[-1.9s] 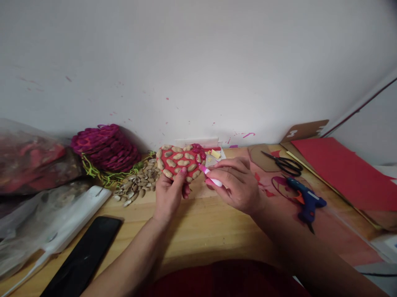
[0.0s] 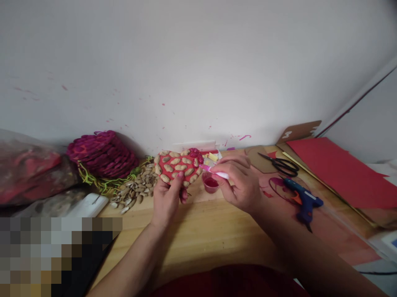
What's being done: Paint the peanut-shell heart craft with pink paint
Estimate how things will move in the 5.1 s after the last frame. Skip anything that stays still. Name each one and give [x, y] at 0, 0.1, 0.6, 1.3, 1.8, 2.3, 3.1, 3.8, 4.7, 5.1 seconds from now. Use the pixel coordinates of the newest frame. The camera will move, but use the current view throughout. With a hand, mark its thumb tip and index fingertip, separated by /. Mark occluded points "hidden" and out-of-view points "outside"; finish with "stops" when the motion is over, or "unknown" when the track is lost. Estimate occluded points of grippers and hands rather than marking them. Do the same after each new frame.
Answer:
pink and white paintbrush: [215, 172] [216, 168] [219, 166] [220, 164] [219, 167] [221, 165] [214, 173] [226, 162] [217, 167] [217, 169]
right hand: [215, 173]/[210, 173] [218, 171]/[213, 170] [223, 164]/[220, 166] [224, 161]/[221, 162] [222, 163]/[220, 165] [222, 165]/[219, 166] [211, 174]/[215, 176] [225, 157]/[226, 161] [221, 163]/[219, 165] [219, 166]/[217, 169]

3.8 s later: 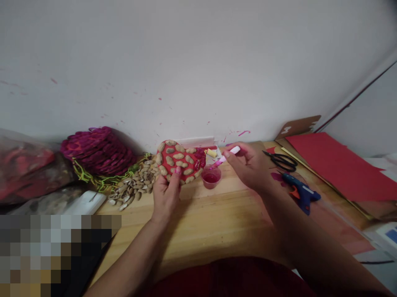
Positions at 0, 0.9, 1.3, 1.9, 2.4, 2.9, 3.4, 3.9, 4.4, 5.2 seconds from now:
pink and white paintbrush: [225, 158] [216, 163] [216, 165] [217, 163] [216, 163] [216, 164] [217, 163] [220, 160] [218, 164] [214, 167]
right hand: [224, 153]/[225, 157] [220, 159]/[217, 161] [218, 162]/[215, 165] [219, 161]/[216, 162] [219, 161]/[217, 162] [218, 163]/[214, 165] [220, 160]/[217, 162] [222, 158]/[219, 159] [219, 162]/[216, 164] [217, 164]/[214, 168]

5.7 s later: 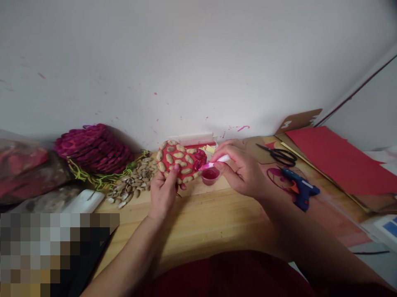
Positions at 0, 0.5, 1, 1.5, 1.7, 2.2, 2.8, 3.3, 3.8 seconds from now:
pink and white paintbrush: [214, 163] [218, 157] [214, 162] [217, 158] [213, 163] [219, 156] stops
right hand: [216, 161]/[214, 164] [222, 153]/[219, 156] [218, 157]/[215, 160] [219, 156]/[217, 158] [216, 160]/[214, 164] [221, 153]/[219, 154] stops

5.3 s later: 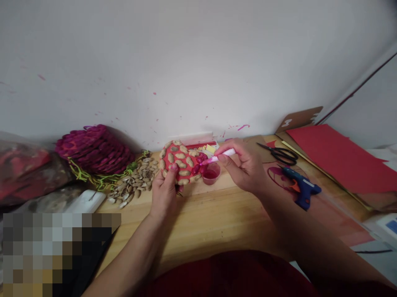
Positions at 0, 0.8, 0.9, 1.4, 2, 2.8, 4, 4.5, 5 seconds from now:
red heart craft with peanut shells: [183, 162] [181, 161] [182, 161] [178, 159] [176, 157] [178, 157] [173, 159] stops
pink and white paintbrush: [218, 158] [210, 166] [211, 167] [213, 165] [212, 167] [215, 157] [210, 161] stops
left hand: [179, 163]/[176, 174] [178, 163]/[176, 176] [178, 164]/[176, 176] [179, 163]/[174, 171] [176, 163]/[176, 169] [183, 165]/[182, 170] stops
right hand: [221, 155]/[219, 157] [211, 165]/[210, 170] [213, 164]/[211, 169] [209, 165]/[213, 169] [208, 168]/[211, 170] [217, 154]/[215, 154] [212, 161]/[209, 163] stops

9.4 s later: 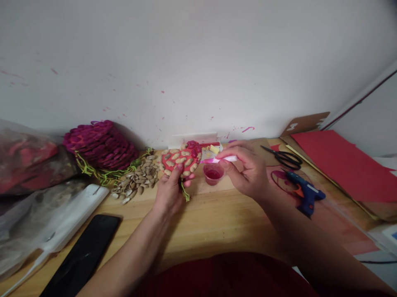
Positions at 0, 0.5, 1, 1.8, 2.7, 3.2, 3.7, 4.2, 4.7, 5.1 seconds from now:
pink and white paintbrush: [220, 159] [222, 157] [222, 156] [216, 167] [225, 152] [219, 159] [224, 154] stops
right hand: [221, 160]/[216, 161] [224, 156]/[221, 156] [226, 153]/[223, 153] [213, 167]/[216, 170] [227, 150]/[224, 150] [221, 157]/[218, 158] [225, 152]/[223, 152] stops

